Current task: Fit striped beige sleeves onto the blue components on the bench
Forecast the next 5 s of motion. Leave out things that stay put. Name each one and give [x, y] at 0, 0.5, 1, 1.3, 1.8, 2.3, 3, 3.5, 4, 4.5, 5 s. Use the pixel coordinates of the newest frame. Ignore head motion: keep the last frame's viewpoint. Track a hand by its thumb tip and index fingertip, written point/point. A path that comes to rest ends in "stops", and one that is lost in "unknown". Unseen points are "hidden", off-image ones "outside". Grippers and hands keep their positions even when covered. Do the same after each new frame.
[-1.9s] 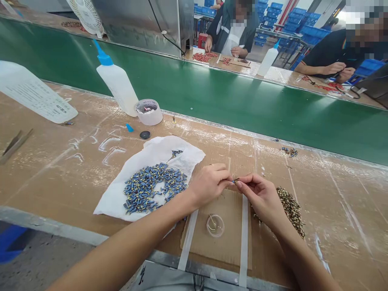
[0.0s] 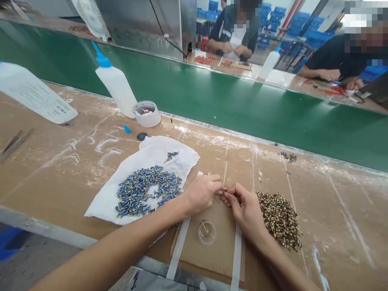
thin wooden glue pick: [205, 229] [205, 229] [205, 229] [205, 229] [205, 229] [205, 229] [205, 232] [208, 232] [246, 188] [235, 187] [234, 188]
small blue component: [221, 192] [286, 155] hidden hidden hidden hidden hidden hidden hidden hidden hidden
striped beige sleeve: [225, 190] [289, 156] hidden hidden hidden hidden hidden hidden hidden hidden hidden
small blue component: hidden hidden hidden [172, 168] [229, 188] [230, 189] [229, 187] [227, 188] [229, 191] stops
left hand: [218, 191]/[216, 197] [151, 177]/[156, 170] [142, 168]/[141, 171] [168, 169]/[168, 170] [229, 190]/[224, 190] [235, 192]/[233, 189] [226, 187]/[232, 188] [227, 189]/[230, 188] [228, 194]/[230, 192] stops
right hand: [224, 193]/[224, 201] [291, 153]/[285, 156] unknown

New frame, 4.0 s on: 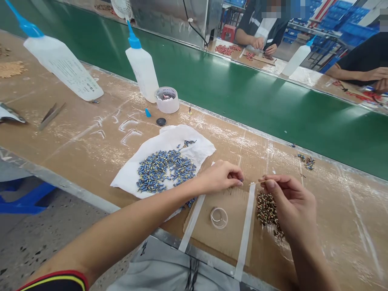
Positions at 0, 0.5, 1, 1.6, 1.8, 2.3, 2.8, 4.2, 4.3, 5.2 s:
thin wooden glue pick: [262, 181] [249, 179] [248, 180] [232, 215] [220, 218] [218, 212] stops
striped beige sleeve: hidden hidden hidden hidden hidden hidden hidden [267, 181] [265, 181] [252, 179]
right hand: [266, 183]/[264, 181] [260, 180]/[259, 177] [256, 182]/[255, 179] [242, 211]/[240, 213] [226, 218]/[220, 221] [287, 188]/[283, 189] [282, 189]/[282, 194] [270, 184]/[266, 182] [268, 184]/[263, 182] [255, 181]/[251, 178]

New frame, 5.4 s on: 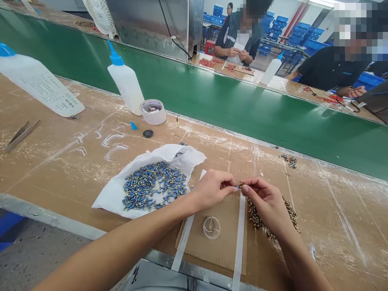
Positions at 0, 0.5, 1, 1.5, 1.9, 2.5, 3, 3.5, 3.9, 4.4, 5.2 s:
left hand: [237, 189]/[236, 192] [235, 186]/[231, 190] [232, 191]/[230, 195] [232, 190]/[231, 194] [233, 188]/[229, 195] [233, 188]/[227, 195] [225, 189]/[225, 194] [227, 187]/[226, 193] [230, 189]/[228, 193] [227, 190]/[226, 194] [238, 180]/[230, 202]
right hand: [243, 187]/[242, 185] [241, 186]/[240, 187] [239, 192]/[241, 198] [238, 190]/[238, 194] [241, 188]/[238, 187] [239, 187]/[236, 192] [237, 187]/[241, 198] [238, 185]/[238, 195] [237, 186]/[237, 194] [235, 189]/[237, 197] [238, 190]/[233, 188]

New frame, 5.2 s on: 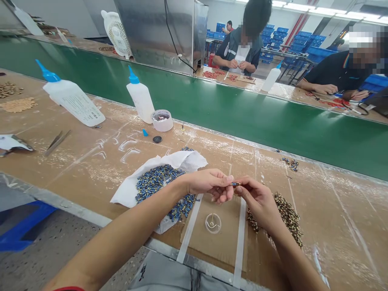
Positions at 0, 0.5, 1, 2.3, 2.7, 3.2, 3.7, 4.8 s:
thin wooden glue pick: [212, 220] [212, 220] [212, 220] [212, 220] [212, 220] [214, 221] [217, 221] [239, 187]
small blue component: [234, 184] [292, 167] hidden hidden hidden hidden hidden hidden
striped beige sleeve: [238, 184] [294, 167] hidden hidden hidden hidden hidden hidden
small blue component: hidden hidden [168, 176] [232, 187] [233, 186] [227, 183] [227, 185] [231, 191]
left hand: [236, 178]/[229, 198] [169, 190]/[173, 186] [166, 180]/[169, 180] [238, 190]/[235, 193] [237, 188]/[234, 188] [226, 185]/[229, 186] [226, 185]/[229, 186] [232, 194]/[232, 193]
right hand: [236, 187]/[232, 187] [291, 168]/[293, 168] [297, 175]/[297, 175] [235, 188]/[233, 191] [236, 187]/[235, 188] [213, 216]/[213, 217] [220, 214]/[218, 224] [246, 185]/[246, 183]

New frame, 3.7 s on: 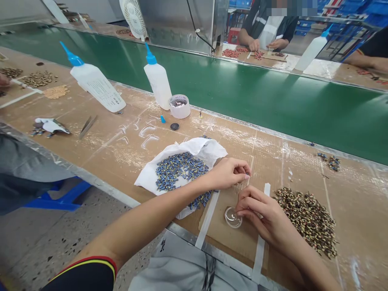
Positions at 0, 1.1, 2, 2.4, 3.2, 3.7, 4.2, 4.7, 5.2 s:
thin wooden glue pick: [235, 213] [261, 180] [258, 182] [257, 183] [234, 211] stops
small blue component: [249, 177] [252, 184] [252, 184] [252, 185] [252, 182] [253, 181] [253, 179] [258, 180] [260, 179]
striped beige sleeve: hidden hidden hidden hidden hidden hidden [298, 177] [271, 176] [265, 177]
left hand: [247, 178]/[251, 178] [253, 188]/[254, 187] [252, 188]/[254, 187] [251, 188]/[254, 187] [251, 186]/[254, 187] [253, 185]/[254, 186] [255, 183]/[255, 183] [257, 181]/[260, 183] [259, 181]/[258, 185]
right hand: [241, 207]/[238, 217] [273, 180]/[272, 178] [264, 183]/[265, 181] [266, 183]/[267, 181] [276, 195]/[269, 186] [302, 194]/[297, 194] [299, 178]/[296, 180] [273, 177]/[270, 175] [266, 181]/[265, 180]

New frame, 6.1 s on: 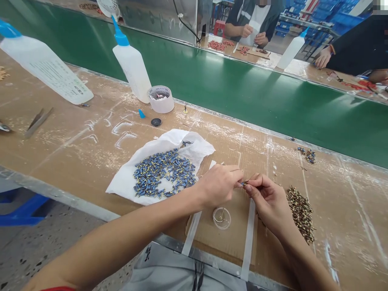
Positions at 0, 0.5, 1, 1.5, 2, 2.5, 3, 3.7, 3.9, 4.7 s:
small blue component: [241, 183] [241, 185] [240, 179] [239, 180] [238, 179] [241, 180] [276, 156] [315, 162] [312, 162] [303, 163]
striped beige sleeve: [245, 183] [244, 184] [243, 177] [241, 179] [240, 179] [244, 180] [279, 158] [318, 163] [316, 164] [306, 164]
small blue component: hidden hidden hidden hidden hidden hidden hidden hidden [172, 155] [232, 170]
left hand: [237, 183]/[238, 187] [236, 185]/[236, 189] [240, 180]/[237, 185] [237, 181]/[236, 186] [234, 182]/[233, 187] [240, 180]/[235, 189] [235, 164]/[233, 171] [170, 156]/[167, 158] [172, 154]/[168, 160] [235, 167]/[228, 169]
right hand: [247, 185]/[249, 191] [244, 186]/[245, 192] [246, 181]/[244, 181] [242, 182]/[241, 186] [242, 182]/[241, 188] [247, 183]/[241, 176] [282, 163]/[278, 159] [322, 160]/[320, 158] unknown

